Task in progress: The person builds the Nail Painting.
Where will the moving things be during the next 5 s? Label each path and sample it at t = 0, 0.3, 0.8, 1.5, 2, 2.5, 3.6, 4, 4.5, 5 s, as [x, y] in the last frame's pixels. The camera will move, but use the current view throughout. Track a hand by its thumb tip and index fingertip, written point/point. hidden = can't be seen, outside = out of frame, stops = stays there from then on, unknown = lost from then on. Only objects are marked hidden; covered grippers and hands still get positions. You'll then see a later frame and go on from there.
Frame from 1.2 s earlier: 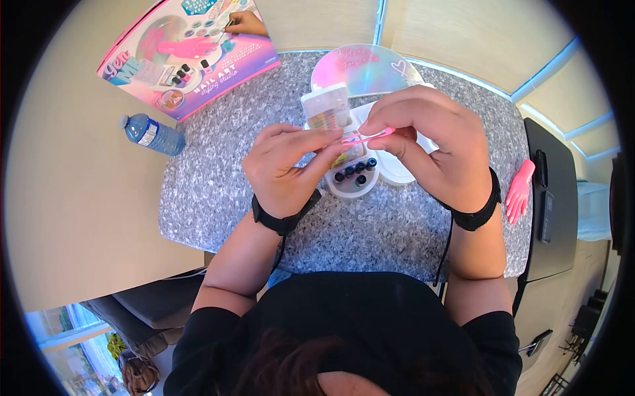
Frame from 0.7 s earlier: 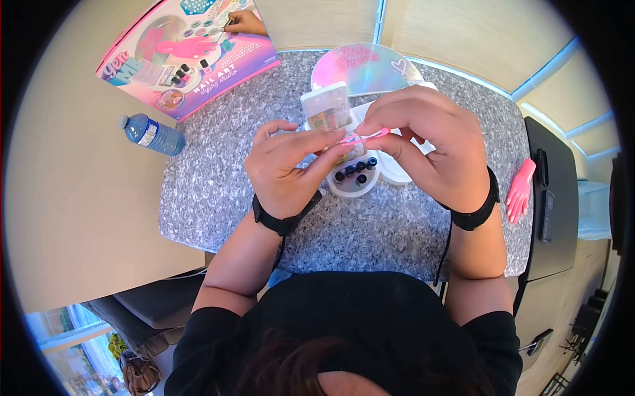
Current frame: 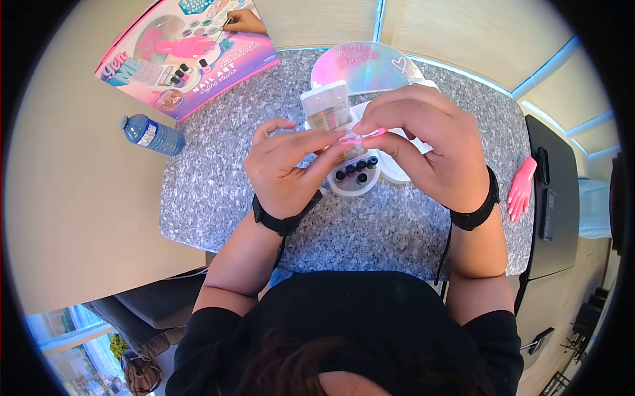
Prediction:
small pink tweezers: [362, 137] [363, 136] [361, 138] [363, 106] [353, 114] [350, 113] [365, 106] stops
pink practice hand: [521, 188] [521, 188] [521, 188] [521, 188] [521, 188] [521, 188] [522, 178] [515, 162] [445, 112] [399, 115]
left hand: [342, 144]/[337, 135] [343, 145]/[339, 134] [346, 146]/[340, 135] [316, 126]/[317, 104] [306, 120]/[320, 107] [310, 115]/[304, 90] [282, 99]/[308, 85] [281, 98]/[310, 85] [285, 95]/[315, 83] unknown
right hand: [373, 140]/[367, 129] [374, 139]/[370, 128] [372, 141]/[368, 129] [370, 102]/[380, 90] [359, 113]/[363, 104] [352, 117]/[358, 112] [510, 187]/[528, 165] [503, 179]/[519, 155] [430, 125]/[450, 88] [389, 131]/[407, 94]

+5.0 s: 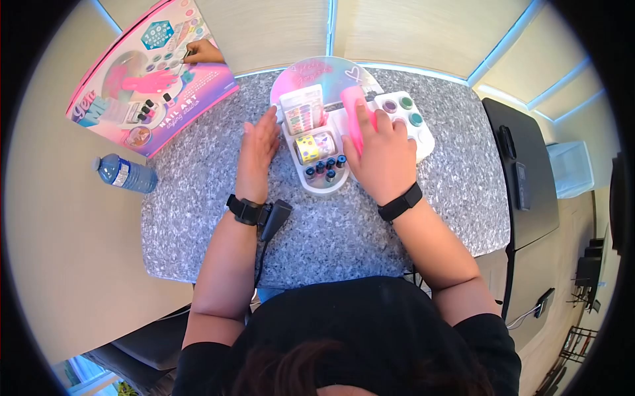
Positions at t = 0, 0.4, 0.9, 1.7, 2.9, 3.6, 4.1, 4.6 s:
pink practice hand: [357, 123] [364, 137] stops
white nail art station with holographic backdrop: [334, 102] [334, 102] [334, 102] [345, 81] [359, 87] [363, 88] [361, 88] [377, 69]
right hand: [350, 139]/[362, 102] [393, 79]/[383, 70] [402, 59]/[388, 75] [412, 81]/[395, 78] [401, 84]/[393, 83] [400, 86]/[394, 86] [399, 86]/[394, 86] [412, 79]/[409, 81]

